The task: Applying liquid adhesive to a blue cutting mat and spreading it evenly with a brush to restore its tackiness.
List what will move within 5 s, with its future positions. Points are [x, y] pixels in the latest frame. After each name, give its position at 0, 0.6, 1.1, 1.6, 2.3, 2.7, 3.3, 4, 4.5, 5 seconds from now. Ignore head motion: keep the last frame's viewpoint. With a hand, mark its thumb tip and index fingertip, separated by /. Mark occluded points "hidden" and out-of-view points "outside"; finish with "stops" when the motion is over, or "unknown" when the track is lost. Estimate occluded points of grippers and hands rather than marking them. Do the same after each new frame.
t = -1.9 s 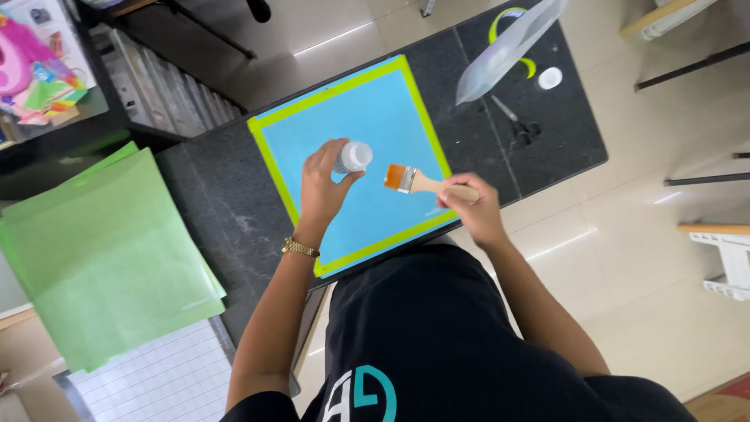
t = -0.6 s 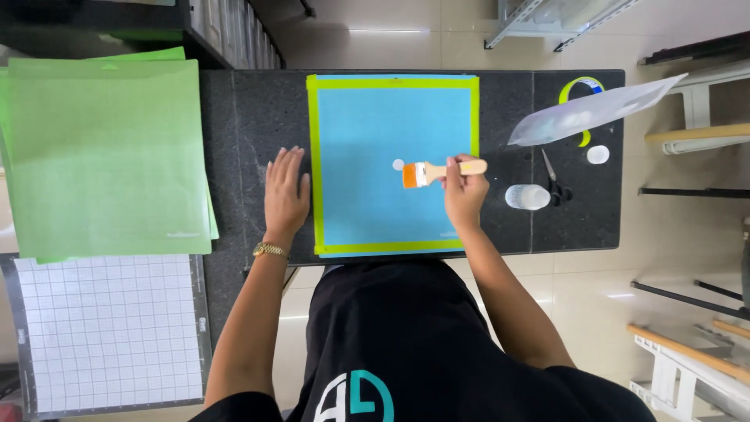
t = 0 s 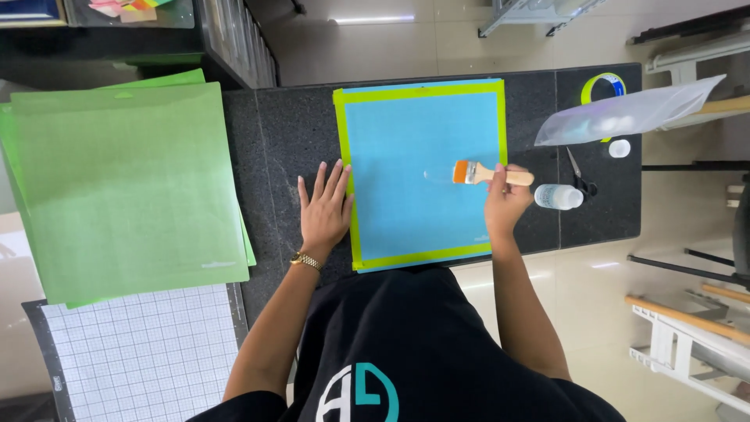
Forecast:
wooden brush with orange bristles: [490, 175] [392, 104] [392, 106] [394, 101] [408, 103] [497, 102] [411, 104] [379, 104] [513, 99] [464, 196]
left hand: [351, 194]/[351, 166] [344, 159]/[344, 129] stops
right hand: [500, 165]/[499, 171] [403, 91]/[399, 98] [400, 93]/[399, 99] [403, 86]/[403, 91] [416, 88]/[416, 96] [507, 87]/[508, 96] [417, 92]/[423, 101] [383, 92]/[390, 99] [520, 84]/[523, 97] [459, 203]/[460, 198]

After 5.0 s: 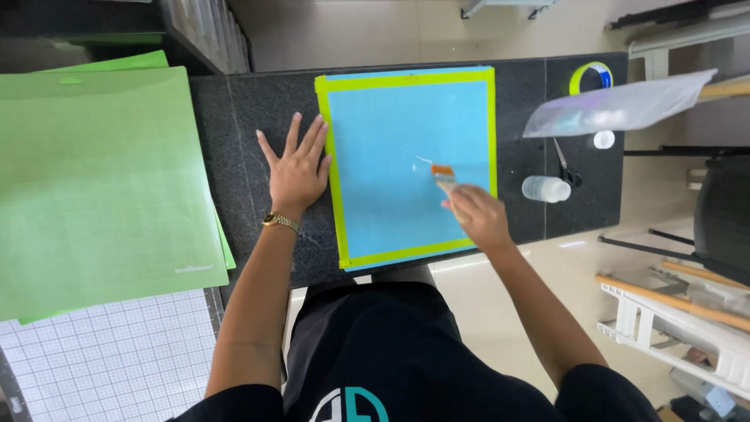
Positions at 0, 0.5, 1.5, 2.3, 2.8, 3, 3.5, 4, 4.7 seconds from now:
wooden brush with orange bristles: [451, 191] [495, 149] [511, 81] [437, 89] [480, 118] [446, 223] [445, 137] [418, 242] [483, 173]
left hand: [328, 154]/[327, 123] [335, 159]/[334, 130] [332, 156]/[333, 130] [331, 158]/[329, 129] [331, 156]/[327, 127] [332, 154]/[330, 124] [342, 197]/[341, 169] stops
right hand: [446, 198]/[447, 193] [516, 144]/[507, 151] [511, 70]/[511, 87] [441, 83]/[439, 90] [473, 113]/[477, 123] [437, 228]/[444, 231] [448, 133]/[447, 136] [417, 249]/[412, 240] [479, 175]/[483, 179]

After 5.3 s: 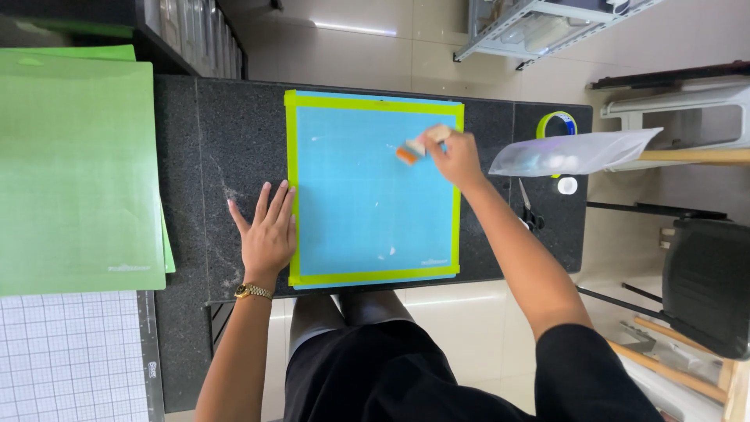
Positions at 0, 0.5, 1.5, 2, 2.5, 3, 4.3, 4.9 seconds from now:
wooden brush with orange bristles: [423, 143] [359, 263] [314, 124] [321, 245] [305, 179] [457, 243] [331, 287] [347, 266]
left hand: [290, 215]/[294, 188] [291, 212]/[294, 185] [284, 217]/[287, 189] [260, 217]/[266, 186] [259, 214]/[266, 185] [283, 222]/[287, 201] [283, 248]/[291, 226] [283, 249]/[288, 224]
right hand: [424, 136]/[427, 149] [351, 273]/[355, 265] [309, 120]/[318, 126] [317, 248]/[313, 249] [302, 193]/[307, 191] [462, 235]/[465, 237] [309, 286]/[317, 283] [355, 259]/[356, 262]

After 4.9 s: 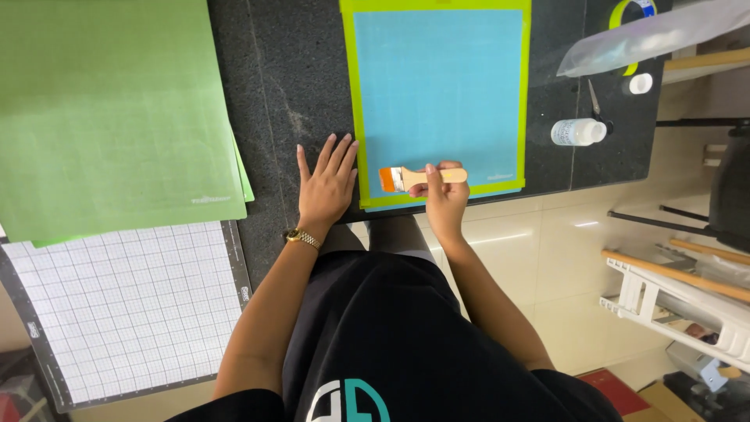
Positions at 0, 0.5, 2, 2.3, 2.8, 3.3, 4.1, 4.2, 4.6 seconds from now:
wooden brush with orange bristles: [422, 177] [416, 193] [407, 171] [516, 115] [440, 107] [420, 164] [480, 175] [468, 120] [395, 99]
right hand: [430, 169]/[430, 172] [417, 186]/[420, 190] [394, 171]/[399, 168] [523, 106]/[521, 112] [440, 109]/[444, 106] [415, 186]/[419, 178] [476, 183]/[482, 182] [465, 129]/[469, 131] [392, 110]/[395, 109]

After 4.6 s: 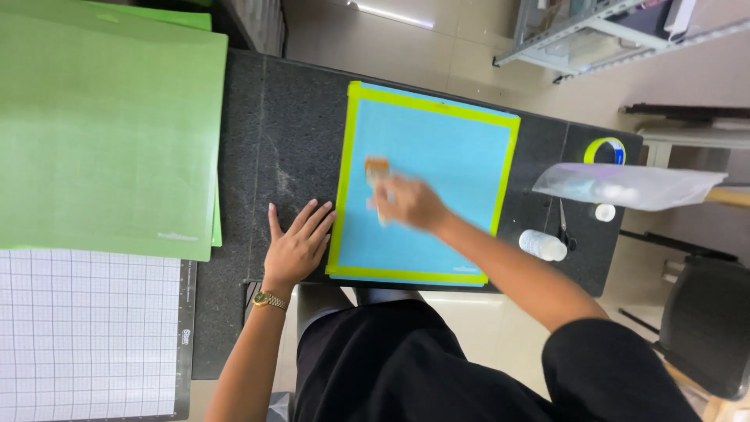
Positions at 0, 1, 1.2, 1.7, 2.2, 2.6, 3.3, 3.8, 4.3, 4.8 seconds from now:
wooden brush with orange bristles: [380, 188] [399, 281] [460, 233] [488, 231] [514, 186] [488, 305] [576, 351] [562, 308] [528, 283] [536, 285]
small white adhesive bottle: [543, 245] [543, 245] [543, 245] [543, 245] [543, 245] [543, 245] [537, 247] [473, 236] [442, 223] [450, 212]
left hand: [328, 234]/[338, 212] [324, 230]/[342, 208] [323, 234]/[334, 208] [325, 234]/[331, 208] [319, 242]/[331, 225] [437, 262]/[462, 254] [532, 260]/[540, 237] [459, 248]/[475, 220] [423, 225]/[447, 207] [428, 213]/[454, 198]
right hand: [375, 197]/[378, 196] [388, 283]/[390, 282] [460, 241]/[457, 235] [491, 226]/[487, 237] [519, 178]/[504, 180] [494, 306]/[489, 304] [593, 359]/[584, 359] [579, 312]/[571, 315] [547, 285]/[539, 288] [551, 286]/[545, 289]

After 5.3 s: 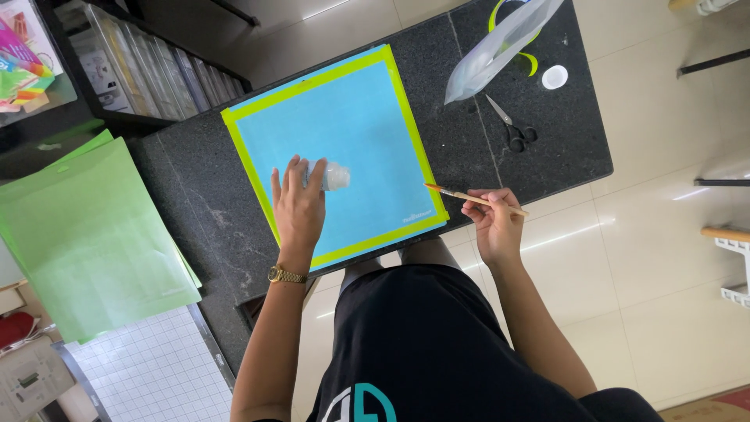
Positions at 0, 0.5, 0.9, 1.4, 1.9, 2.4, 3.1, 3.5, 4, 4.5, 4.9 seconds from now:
wooden brush with orange bristles: [475, 199] [477, 202] [472, 204] [413, 202] [369, 208] [421, 242] [433, 227] [383, 172] [390, 170] [400, 137] [387, 116]
small white adhesive bottle: [326, 176] [329, 175] [323, 180] [305, 200] [298, 206] [395, 162] [485, 159] stops
left hand: [319, 184]/[324, 162] [319, 185]/[323, 162] [327, 195]/[316, 166] [320, 213]/[299, 184] [318, 218]/[297, 188] [403, 178]/[396, 142] [431, 174]/[436, 143] [252, 280]/[243, 270] [276, 323]/[235, 267] [230, 187]/[203, 174] [229, 186]/[207, 173]
right hand: [491, 193]/[486, 199] [494, 195]/[487, 201] [490, 198]/[483, 204] [427, 198]/[426, 203] [378, 209]/[378, 214] [425, 244]/[426, 244] [442, 229]/[435, 226] [382, 175]/[380, 171] [390, 169]/[387, 167] [396, 137]/[395, 139] [384, 109]/[391, 120]

